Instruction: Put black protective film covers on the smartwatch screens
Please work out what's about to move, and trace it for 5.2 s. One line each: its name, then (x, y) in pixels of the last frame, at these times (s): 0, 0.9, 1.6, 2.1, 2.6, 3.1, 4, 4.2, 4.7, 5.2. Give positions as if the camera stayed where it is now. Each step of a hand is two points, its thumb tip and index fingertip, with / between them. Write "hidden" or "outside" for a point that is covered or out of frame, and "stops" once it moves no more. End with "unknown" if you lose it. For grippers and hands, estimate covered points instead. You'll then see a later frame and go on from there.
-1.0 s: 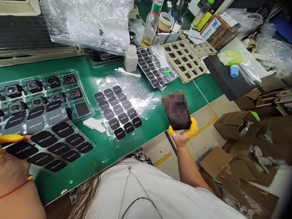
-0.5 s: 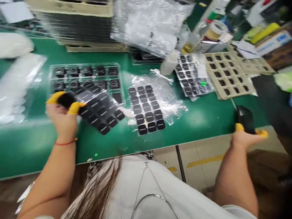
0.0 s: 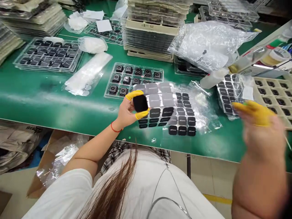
clear sheet of black film covers: (157, 105) (137, 117) (143, 113) (138, 123) (138, 124) (138, 125) (138, 126) (138, 125) (138, 125) (140, 124)
black smartwatch body: (140, 103) (127, 97) (134, 95) (140, 107) (140, 107) (140, 106) (150, 96) (152, 94) stops
black smartwatch body: hidden (143, 93) (143, 93) (143, 93) (143, 93) (143, 93) (144, 95) (141, 102) (138, 104) (147, 101)
black film cover with logo: hidden (152, 104) (153, 97) (139, 104) (140, 105) (140, 106) (150, 96) (152, 94) stops
left hand: (146, 116)/(138, 95) (134, 109)/(128, 88) (138, 102)/(137, 91) (143, 115)/(143, 101) (143, 115)/(142, 101) (143, 114)/(142, 101) (141, 109)/(139, 97) (143, 114)/(142, 97) (144, 114)/(145, 102) (142, 109)/(142, 97)

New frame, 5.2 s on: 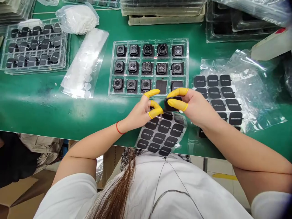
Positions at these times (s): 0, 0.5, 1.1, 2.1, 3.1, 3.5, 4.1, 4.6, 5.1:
clear sheet of black film covers: (161, 134) (163, 133) (159, 138) (163, 125) (162, 133) (162, 135) (162, 136) (162, 135) (159, 138)
black smartwatch body: (172, 104) (157, 108) (160, 114) (152, 103) (157, 107) (160, 112) (160, 112) (167, 91) hidden
black film cover with logo: hidden hidden hidden (181, 103) (167, 109) (161, 112) (160, 112) (167, 91) hidden
small white wiping cloth: (181, 107) (181, 107) (159, 105) (166, 94) stops
left hand: (163, 114)/(160, 93) (165, 119)/(161, 100) (166, 124)/(165, 106) (160, 115)/(154, 91) (162, 116)/(160, 98) (164, 122)/(164, 103) (164, 121)/(163, 103) (162, 118)/(161, 98) (159, 114)/(160, 108)
right hand: (164, 104)/(166, 102) (175, 101)/(175, 105) (157, 112)/(153, 112) (171, 104)/(166, 99) (169, 102)/(169, 103) (162, 105)/(162, 106) (163, 106)/(162, 106) (166, 90)/(164, 85) (148, 85)/(147, 86)

